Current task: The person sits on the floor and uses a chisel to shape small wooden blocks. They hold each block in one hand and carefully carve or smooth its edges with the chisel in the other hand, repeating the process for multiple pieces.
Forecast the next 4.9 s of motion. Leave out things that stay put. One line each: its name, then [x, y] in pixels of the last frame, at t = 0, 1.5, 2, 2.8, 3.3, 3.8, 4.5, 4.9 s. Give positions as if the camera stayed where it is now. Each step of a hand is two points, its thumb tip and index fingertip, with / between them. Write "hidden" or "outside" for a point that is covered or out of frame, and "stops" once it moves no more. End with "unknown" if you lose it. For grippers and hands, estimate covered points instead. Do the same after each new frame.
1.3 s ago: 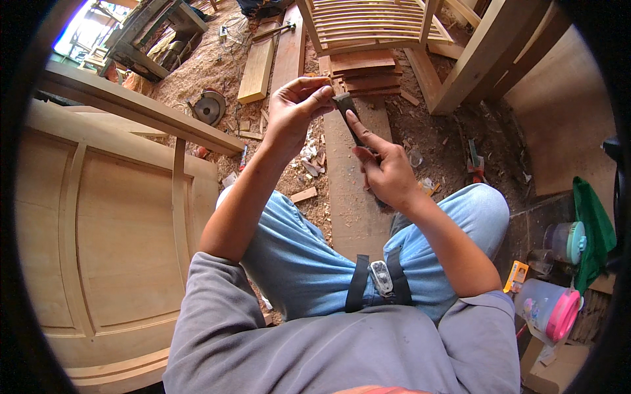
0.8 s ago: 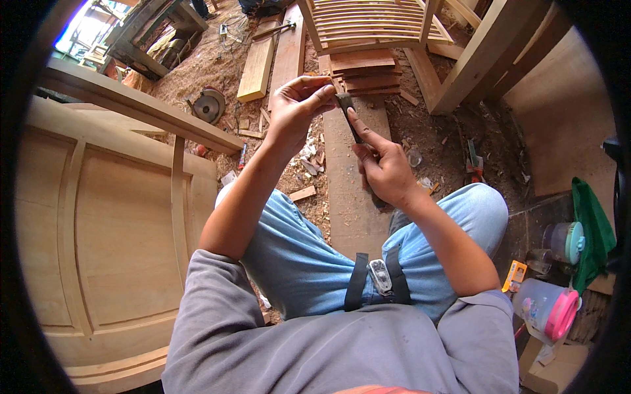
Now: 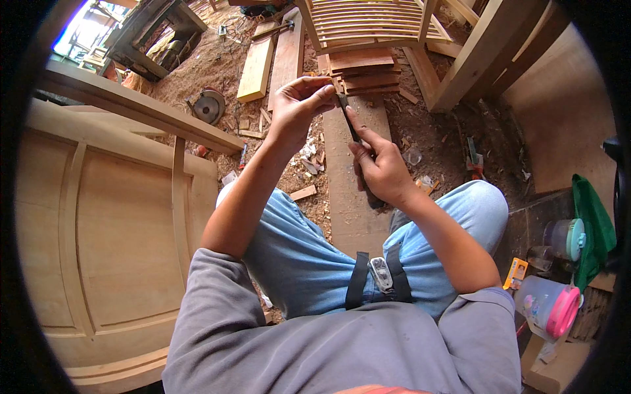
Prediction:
dark metal chisel: [359, 145] [361, 140] [364, 139] [361, 137] [363, 134] [368, 134] [357, 137] [358, 135]
left hand: [331, 85]/[331, 80] [336, 90]/[335, 75] [337, 92]/[332, 76] [339, 90]/[337, 75] [343, 91]/[340, 76] [340, 91]/[339, 75] stops
right hand: [354, 150]/[347, 111] [354, 145]/[350, 103] [356, 143]/[352, 102] [354, 141]/[349, 105] [356, 138]/[351, 99] [355, 129]/[354, 92] [349, 128]/[351, 93] [348, 128]/[344, 100]

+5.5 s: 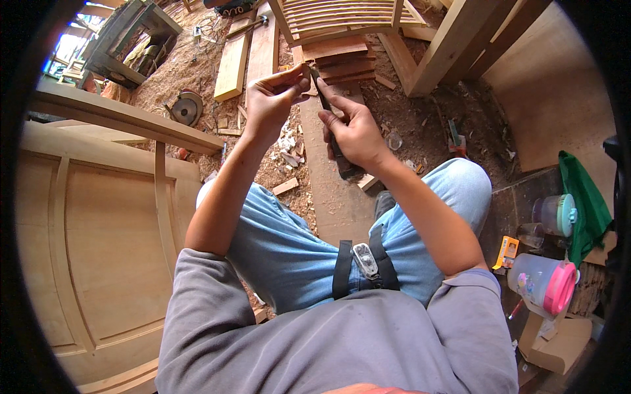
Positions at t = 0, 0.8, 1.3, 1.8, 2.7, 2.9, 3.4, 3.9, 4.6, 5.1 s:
dark metal chisel: [331, 120] [344, 123] [339, 125] [338, 125] [334, 123] [333, 122] [329, 121] stops
small wooden block: [306, 72] [302, 71] [309, 72] [307, 69] [304, 61] [305, 60] [301, 58] stops
left hand: [306, 82]/[305, 68] [301, 79]/[300, 67] [312, 84]/[308, 70] [307, 79]/[308, 72] [295, 74]/[306, 66] stops
right hand: [321, 113]/[317, 80] [335, 117]/[331, 85] [331, 125]/[324, 90] [330, 124]/[323, 90] [328, 124]/[320, 85] [326, 123]/[318, 83] [322, 122]/[314, 84] stops

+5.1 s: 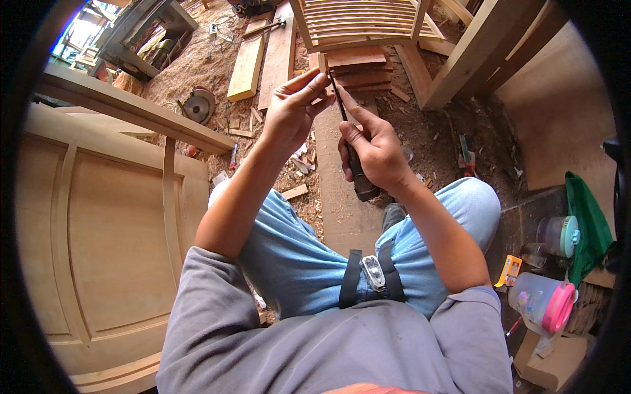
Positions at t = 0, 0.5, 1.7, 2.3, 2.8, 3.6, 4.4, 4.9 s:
dark metal chisel: [348, 133] [349, 132] [353, 136] [356, 131] [362, 129] [396, 111] [385, 114] [357, 137]
small wooden block: [322, 64] [324, 64] [319, 73] [324, 73] [325, 74] [372, 105] [352, 99] [320, 74]
left hand: [319, 78]/[325, 68] [322, 76]/[327, 67] [313, 73]/[319, 63] [315, 70]/[321, 64] [319, 74]/[322, 68] [365, 121]/[366, 109] [345, 90]/[349, 87] [313, 72]/[318, 68]
right hand: [340, 131]/[335, 93] [342, 127]/[338, 90] [346, 137]/[339, 99] [346, 136]/[343, 95] [355, 129]/[347, 91] [380, 102]/[402, 72] [372, 115]/[380, 73] [352, 142]/[343, 103]

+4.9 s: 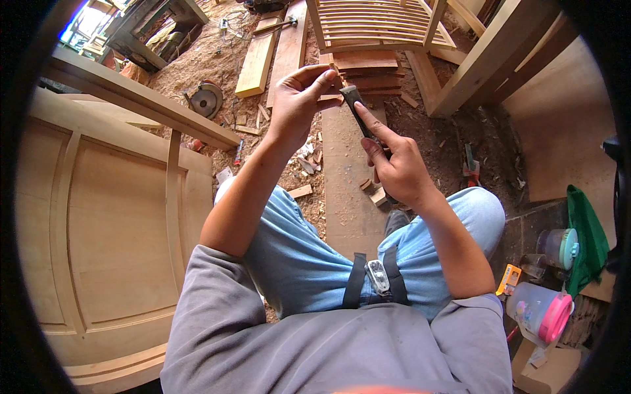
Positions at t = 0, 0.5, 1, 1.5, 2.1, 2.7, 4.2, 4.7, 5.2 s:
left hand: [331, 73]/[335, 69] [328, 72]/[333, 68] [331, 73]/[334, 68] [333, 76]/[334, 72] [337, 79]/[339, 75] [361, 99]/[362, 94] [336, 79]/[336, 78] stops
right hand: [366, 145]/[359, 106] [365, 146]/[356, 106] [364, 145]/[357, 106] [368, 141]/[356, 100] [369, 139]/[359, 100] [361, 133]/[362, 104] [363, 146]/[353, 109] [361, 143]/[354, 106] [358, 147]/[353, 113]

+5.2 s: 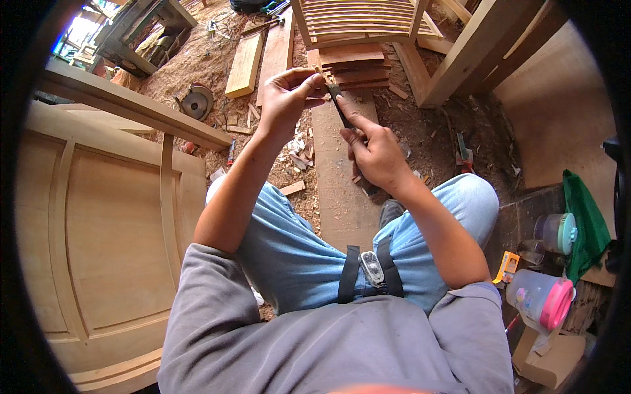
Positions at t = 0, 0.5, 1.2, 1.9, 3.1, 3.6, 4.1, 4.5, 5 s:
dark metal chisel: [352, 133] [354, 134] [355, 133] [370, 122] [382, 113] [380, 120] [378, 121] [388, 117] [390, 118]
small wooden block: [319, 74] [321, 74] [321, 73] [324, 77] [339, 90] [328, 85] [339, 94] [357, 124] [365, 118]
left hand: [320, 75]/[321, 73] [318, 75]/[321, 73] [319, 74]/[322, 73] [317, 72]/[321, 69] [336, 91]/[340, 81] [324, 83]/[325, 76] [333, 92]/[341, 82] [363, 118]/[364, 106] [371, 125]/[368, 109]
right hand: [344, 139]/[338, 105] [347, 129]/[340, 96] [343, 132]/[339, 98] [360, 114]/[363, 82] [369, 105]/[374, 74] [371, 110]/[374, 82] [362, 119]/[374, 78] [367, 114]/[391, 75] [369, 114]/[401, 79]

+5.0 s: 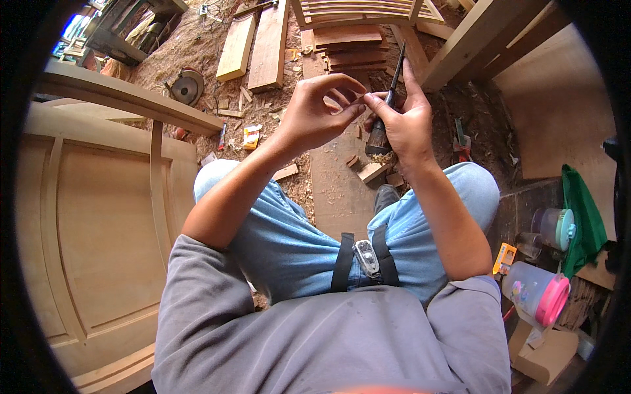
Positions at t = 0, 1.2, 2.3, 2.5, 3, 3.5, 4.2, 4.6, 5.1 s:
dark metal chisel: [387, 101] [386, 101] [351, 121] stops
small wooden block: [361, 100] [351, 93] [316, 53] stops
left hand: [367, 108]/[364, 91] [350, 85]/[358, 80] [314, 57]/[312, 47] [308, 53]/[310, 45] stops
right hand: [366, 96]/[401, 60] [371, 94]/[393, 60] [345, 125]/[337, 83] [345, 127]/[336, 85] [344, 125]/[335, 83] [345, 121]/[337, 79] [344, 124]/[335, 83] [344, 123]/[336, 82] [349, 122]/[334, 81]

